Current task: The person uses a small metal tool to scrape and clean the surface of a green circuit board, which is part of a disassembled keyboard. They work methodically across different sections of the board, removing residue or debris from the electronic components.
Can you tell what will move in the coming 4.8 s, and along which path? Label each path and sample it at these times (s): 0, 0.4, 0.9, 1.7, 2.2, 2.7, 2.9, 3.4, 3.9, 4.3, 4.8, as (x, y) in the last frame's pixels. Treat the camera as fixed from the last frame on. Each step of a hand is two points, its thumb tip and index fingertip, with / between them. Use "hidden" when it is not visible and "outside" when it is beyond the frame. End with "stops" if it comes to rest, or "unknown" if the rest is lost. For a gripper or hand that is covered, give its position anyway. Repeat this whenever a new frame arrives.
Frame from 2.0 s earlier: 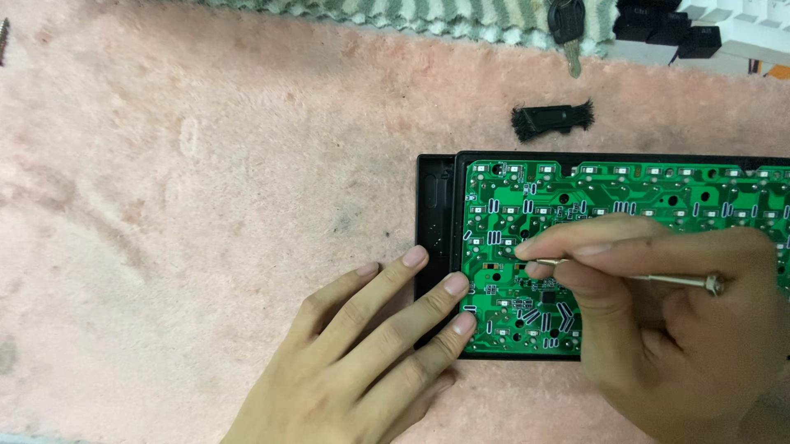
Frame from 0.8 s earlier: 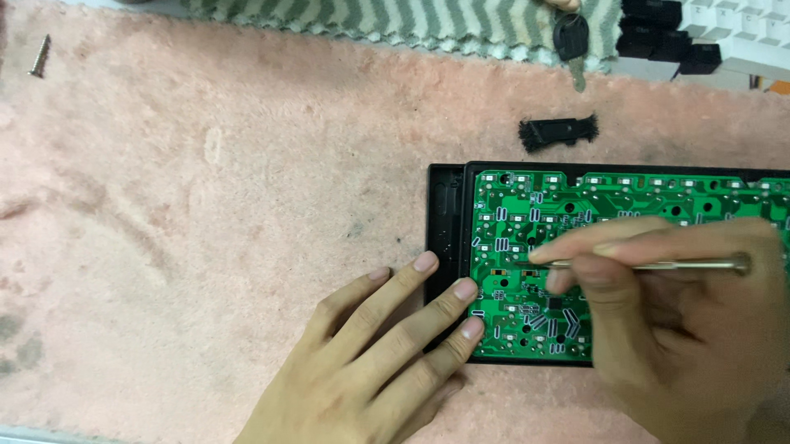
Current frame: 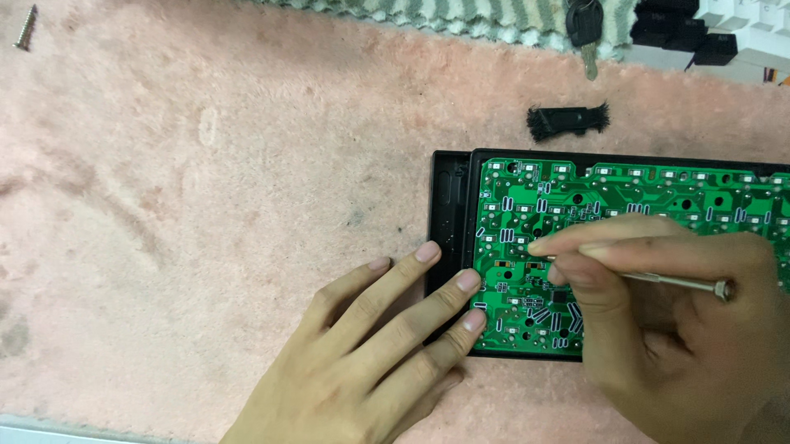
small silver precision screwdriver: (632, 274) (621, 264) (639, 261) (634, 255) (633, 258) (625, 260) (621, 261) (615, 249) (662, 243) (637, 270) (626, 283)
right hand: (578, 253)/(595, 240) (564, 235)/(604, 246) (576, 227)/(621, 246) (576, 225)/(616, 239) (571, 219)/(608, 239) (562, 223)/(607, 245) (555, 227)/(605, 243) (552, 226)/(589, 236) (610, 223)/(633, 234) (579, 259)/(605, 230) (565, 264)/(593, 242)

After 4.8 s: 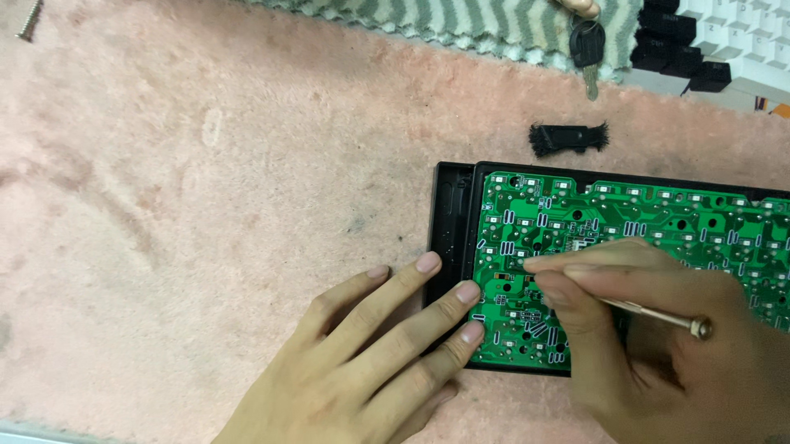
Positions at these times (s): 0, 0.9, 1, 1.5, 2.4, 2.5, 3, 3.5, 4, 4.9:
small silver precision screwdriver: (620, 303) (620, 267) (620, 264) (639, 263) (622, 281) (622, 281) (624, 267) (625, 259) (625, 252) (558, 304)
left hand: (463, 379)/(489, 326) (462, 391)/(485, 333) (461, 390)/(483, 336) (461, 393)/(482, 333) (458, 389)/(478, 332) (457, 387)/(477, 332) (458, 392)/(476, 334) (461, 391)/(481, 333) (461, 392)/(480, 332) (431, 374)/(430, 316)
right hand: (561, 282)/(589, 262) (558, 257)/(581, 262) (557, 252)/(583, 262) (579, 245)/(608, 254) (553, 243)/(590, 261) (552, 248)/(590, 263) (547, 242)/(582, 249) (555, 240)/(582, 249) (556, 233)/(590, 243) (495, 274)/(522, 285)

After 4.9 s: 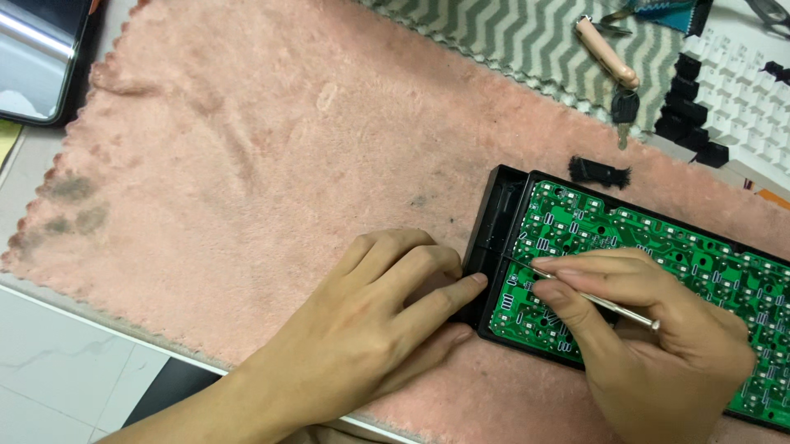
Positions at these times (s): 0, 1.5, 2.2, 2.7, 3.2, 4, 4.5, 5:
small silver precision screwdriver: (583, 294) (644, 280) (628, 287) (618, 296) (607, 268) (606, 264) (599, 256) (611, 250)
left hand: (474, 327)/(480, 281) (486, 350)/(517, 295) (488, 347)/(517, 297) (483, 350)/(517, 295) (479, 343)/(510, 299) unknown
right hand: (533, 264)/(555, 275) (595, 259)/(604, 261) (575, 260)/(592, 256) (578, 259)/(573, 265) (571, 243)/(570, 256) (570, 266)/(573, 267) (563, 266)/(564, 264) (570, 261)/(577, 258)

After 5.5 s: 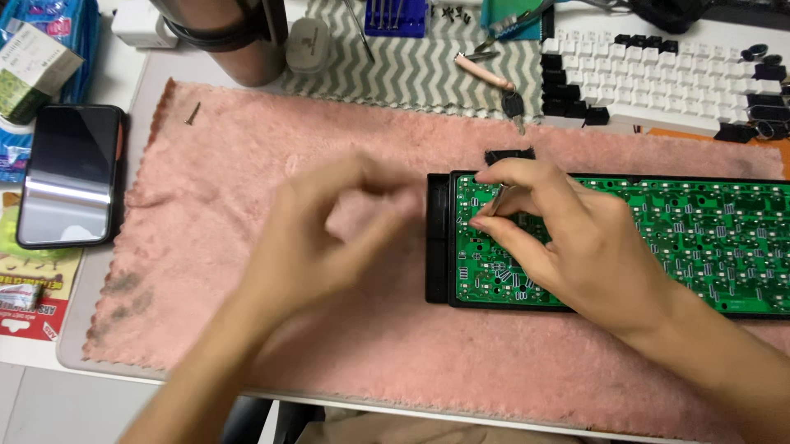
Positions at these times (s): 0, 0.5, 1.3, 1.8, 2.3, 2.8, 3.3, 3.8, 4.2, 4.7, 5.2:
small silver precision screwdriver: (496, 202) hidden hidden (527, 209) (564, 204) (558, 234) (549, 250) (541, 265) (535, 273) stops
left hand: (414, 203)/(408, 196) (510, 173)/(548, 137) (504, 225)/(531, 209) (503, 219)/(532, 199) (478, 204)/(500, 162) (479, 198)/(495, 165) (480, 195)/(496, 166) (489, 197)/(505, 168) (486, 201)/(503, 171) (484, 200)/(500, 171) (482, 203)/(496, 175)
right hand: (478, 231)/(487, 178) (495, 195)/(505, 187) (537, 209)/(519, 204) (532, 202)/(513, 194) (562, 197)/(576, 194) (558, 221)/(555, 222) unknown

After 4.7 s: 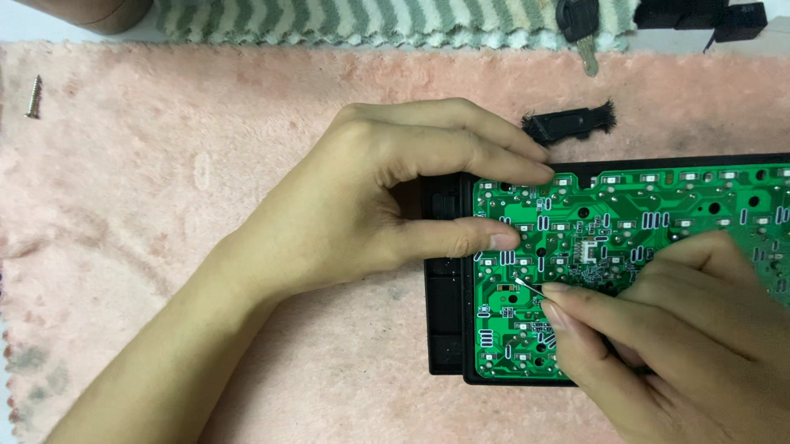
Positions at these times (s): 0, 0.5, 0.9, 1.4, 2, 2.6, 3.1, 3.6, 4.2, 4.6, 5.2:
small silver precision screwdriver: (592, 326) (593, 327) (595, 327) (592, 326) (583, 319) (585, 312) (585, 306) (567, 301) (577, 299) (547, 304) (714, 258)
left hand: (518, 243)/(550, 181) (513, 247)/(543, 190) (511, 249)/(537, 197) (510, 250)/(531, 205) (504, 226)/(527, 199) (486, 222)/(513, 207) (486, 224)/(510, 206) (485, 221)/(509, 206) (490, 220)/(513, 205) (486, 218)/(509, 205) (490, 219)/(516, 200)
right hand: (561, 296)/(550, 296) (563, 304)/(548, 291) (565, 299)/(545, 290) (563, 297)/(546, 287) (554, 304)/(532, 286) (535, 278)/(530, 281) (537, 285)/(528, 287) (525, 283)/(513, 289) (551, 295)/(511, 280) (506, 285)/(495, 290) (638, 244)/(643, 221)

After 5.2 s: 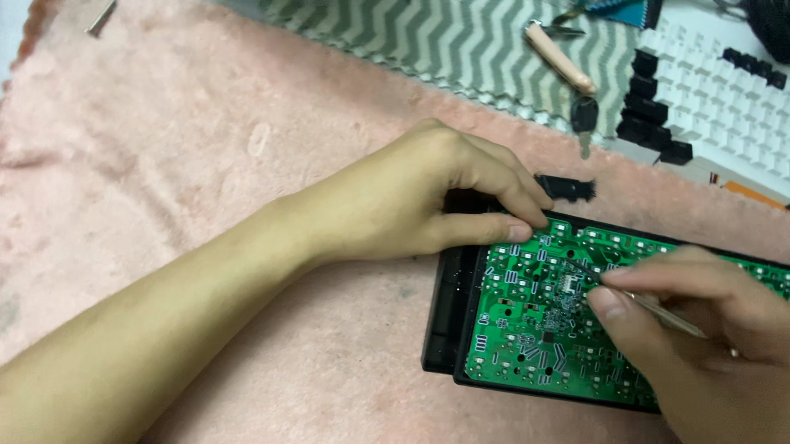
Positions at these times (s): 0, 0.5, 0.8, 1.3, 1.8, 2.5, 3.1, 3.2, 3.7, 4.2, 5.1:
small silver precision screwdriver: (654, 310) (657, 299) (613, 308) (611, 313) (608, 313) (614, 309) stops
left hand: (529, 242)/(545, 234) (544, 240)/(561, 229) stops
right hand: (602, 292)/(610, 274) (613, 288)/(570, 292) (563, 289)/(538, 289) (562, 297)/(563, 290) (565, 299)/(561, 293) (570, 288)/(561, 288) (576, 289)/(576, 283) (574, 292)/(572, 288) (576, 288)/(562, 284) (574, 293)/(574, 289) (574, 290)/(572, 287)

